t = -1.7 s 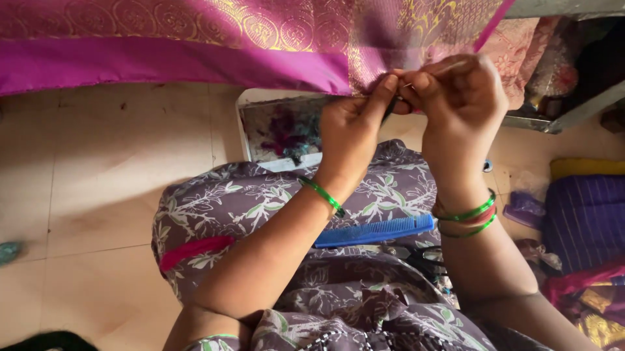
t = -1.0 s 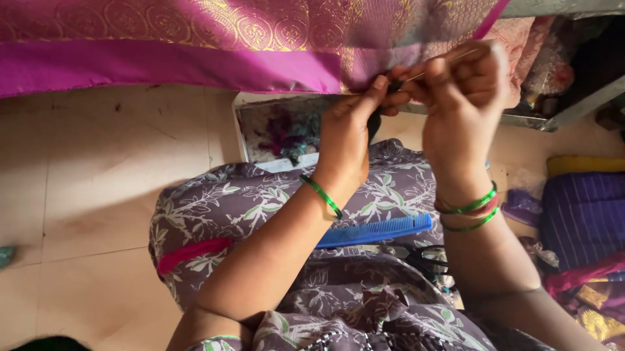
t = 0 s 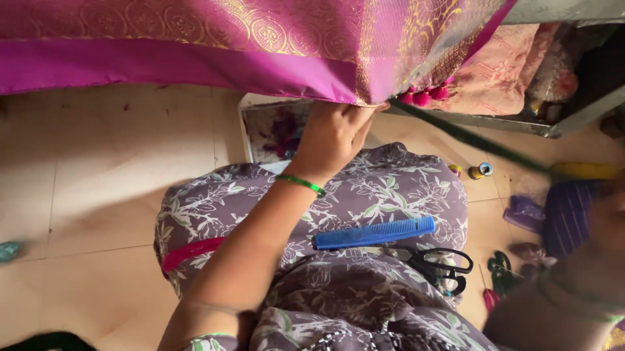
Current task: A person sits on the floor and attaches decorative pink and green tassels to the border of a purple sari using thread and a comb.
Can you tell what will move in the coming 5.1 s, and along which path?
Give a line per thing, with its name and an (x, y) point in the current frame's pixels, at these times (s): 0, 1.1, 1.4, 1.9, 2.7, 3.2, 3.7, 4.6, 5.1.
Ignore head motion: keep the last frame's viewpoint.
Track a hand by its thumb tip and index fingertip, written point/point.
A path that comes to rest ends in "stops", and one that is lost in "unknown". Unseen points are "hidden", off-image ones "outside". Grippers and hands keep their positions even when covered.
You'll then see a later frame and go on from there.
purple sari with gold pattern: (288, 45) (283, 42) (280, 44) (276, 47) (279, 40) (275, 41) (278, 44) stops
dark green thread bundle: (464, 135) (376, 111) (363, 136) (384, 127) (372, 135) (373, 106) (374, 121) (383, 122) (368, 102)
left hand: (379, 113)/(382, 95) (368, 112)/(373, 111) (380, 89)/(376, 86) (381, 85)/(387, 90) (377, 101)/(388, 96) (371, 97)/(382, 95) (386, 86)/(382, 88) (383, 85)/(385, 84) (382, 75)/(378, 79)

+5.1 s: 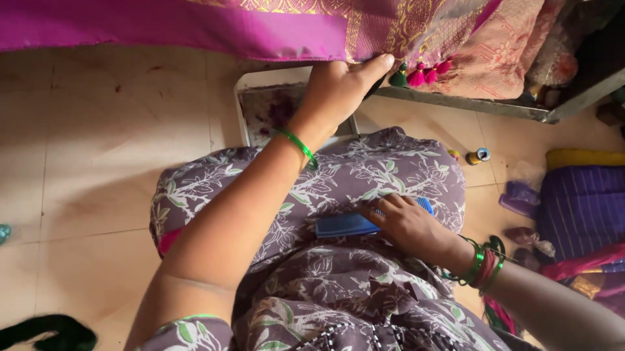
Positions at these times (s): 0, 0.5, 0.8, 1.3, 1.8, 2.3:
dark green thread bundle: (373, 88) (365, 120) (371, 110) (371, 109) (388, 83) (397, 80)
blue plastic comb: (369, 220) (472, 90) (465, 133) (442, 145) (353, 213) (353, 213)
left hand: (389, 58)/(384, 63) (387, 63)/(390, 75) (391, 66)/(395, 80) (389, 61)/(387, 85) (386, 95)/(393, 99) (390, 95)/(388, 82)
right hand: (379, 233)/(361, 208) (442, 108)/(435, 91) (438, 131)/(428, 121) (422, 161)/(406, 151) (413, 72)/(390, 80) (400, 88)/(388, 89)

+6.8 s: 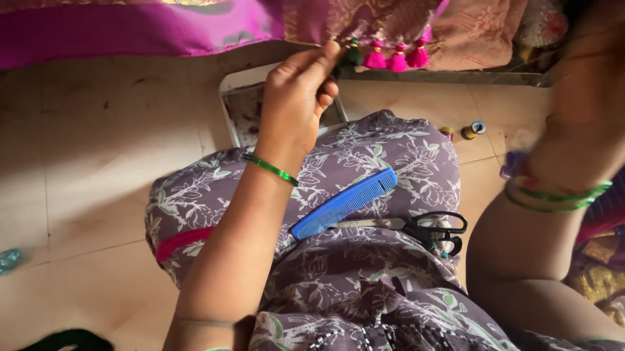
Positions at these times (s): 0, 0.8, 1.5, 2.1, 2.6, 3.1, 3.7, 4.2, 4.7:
purple sari with gold pattern: (244, 23) (234, 1) (233, 16) (237, 26) (218, 26) (221, 23) (246, 34) (246, 14) (222, 11)
dark green thread bundle: (338, 70) (346, 75) (345, 77) (330, 109) (329, 51) (313, 62) (322, 108) (324, 99) hidden
gold tying thread: hidden hidden hidden (361, 54) (329, 47) (338, 42) (345, 52) (344, 56) hidden
left hand: (327, 48)/(332, 49) (341, 55)/(350, 53) (341, 53)/(347, 58) (348, 64)/(355, 67) (332, 62)/(337, 57) (335, 50)/(329, 41) (334, 53)/(340, 45) (331, 51)/(335, 45) (325, 35)/(322, 35)

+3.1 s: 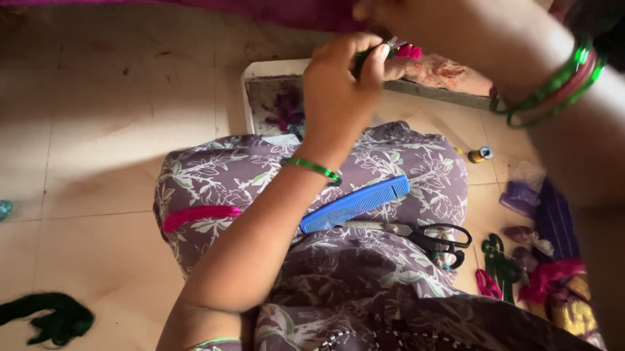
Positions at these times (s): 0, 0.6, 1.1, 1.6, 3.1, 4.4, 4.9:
purple sari with gold pattern: (278, 10) (298, 24) (304, 4) outside outside outside outside
dark green thread bundle: (361, 60) (359, 107) (363, 99) hidden (365, 63) (372, 77) (385, 44)
gold tying thread: (390, 45) (393, 55) (393, 59) hidden (383, 54) (374, 67) (377, 55)
left hand: (385, 52)/(381, 43) (381, 55)/(386, 49) (379, 53)/(383, 47) (382, 35)/(378, 35) (385, 59)/(380, 52) (365, 37)/(362, 54) (387, 55)/(376, 57)

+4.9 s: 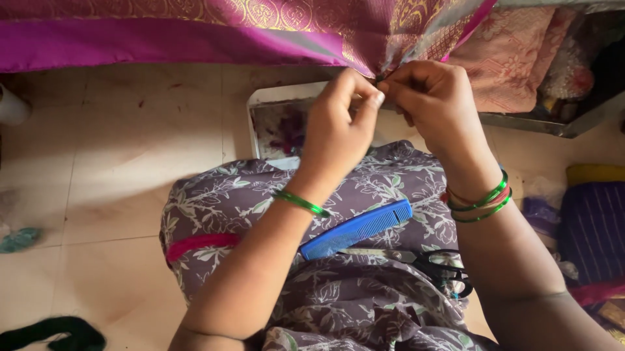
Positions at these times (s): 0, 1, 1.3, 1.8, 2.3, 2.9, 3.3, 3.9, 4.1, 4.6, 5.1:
purple sari with gold pattern: (278, 29) (274, 36) (276, 33) (276, 36) (283, 40) (288, 40) (284, 39) (287, 33) (281, 36) stops
dark green thread bundle: (377, 81) (365, 126) (371, 120) (383, 87) (379, 92) (371, 129) (380, 96) (367, 91) (359, 89) (358, 111) (357, 133)
gold tying thread: (369, 91) (373, 69) (377, 75) (382, 84) (395, 83) (396, 85) (400, 82) (406, 79) hidden hidden hidden
left hand: (378, 91)/(368, 93) (376, 93)/(377, 90) (369, 87)/(366, 84) (379, 97)/(379, 95) (394, 115)/(391, 107) (378, 88)/(383, 75) (374, 76)/(369, 74) (399, 90)/(396, 79) (387, 84)/(380, 80) (372, 79)/(362, 79) (386, 85)/(383, 82)
right hand: (384, 87)/(384, 87) (399, 77)/(399, 40) (384, 85)/(372, 76) (406, 78)/(406, 73) (404, 91)/(401, 91) (406, 92)/(407, 90) (408, 91)/(400, 90) (420, 82)/(420, 79) (409, 67)/(418, 30) (391, 79)/(380, 69) (399, 82)/(402, 75)

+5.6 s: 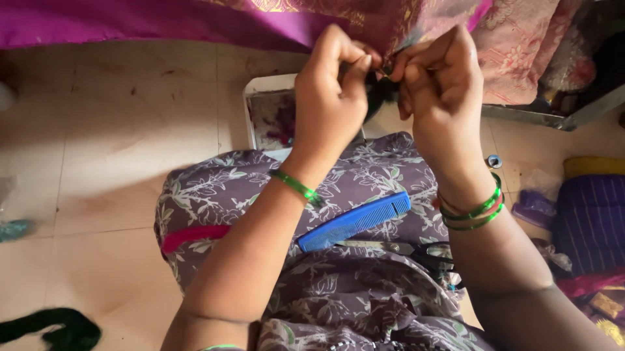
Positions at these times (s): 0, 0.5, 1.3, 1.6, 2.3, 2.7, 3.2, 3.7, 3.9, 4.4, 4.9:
purple sari with gold pattern: (278, 21) (276, 22) (274, 20) (267, 14) outside outside outside outside outside outside outside
dark green thread bundle: (375, 99) (372, 77) (370, 76) (358, 122) (367, 85) (352, 103) (355, 120) (360, 118) (359, 124) (338, 110) (347, 140)
black-handled scissors: (412, 250) (412, 250) (414, 249) (451, 257) (453, 155) (484, 138) (468, 96) (457, 84) (456, 91) (417, 218) (400, 250)
gold tying thread: (382, 72) (379, 80) (375, 77) (373, 77) (367, 74) hidden hidden hidden hidden hidden hidden
left hand: (363, 52)/(353, 58) (372, 96)/(374, 92) (368, 94)/(364, 96) (366, 87)/(360, 89) (353, 78)/(353, 82) (374, 60)/(365, 67) (361, 79)/(370, 80) (366, 84)/(373, 83) (366, 84)/(373, 83) (335, 102)/(344, 105) (335, 94)/(353, 95)
right hand: (411, 64)/(421, 65) (381, 118)/(381, 117) (447, 285)/(432, 256) (471, 280)/(454, 255) (463, 197)/(468, 190) (493, 189)/(500, 162) (477, 148)/(498, 116) (474, 145)/(503, 108) (469, 144)/(488, 112) (440, 241)/(435, 217) (362, 186)/(354, 170)

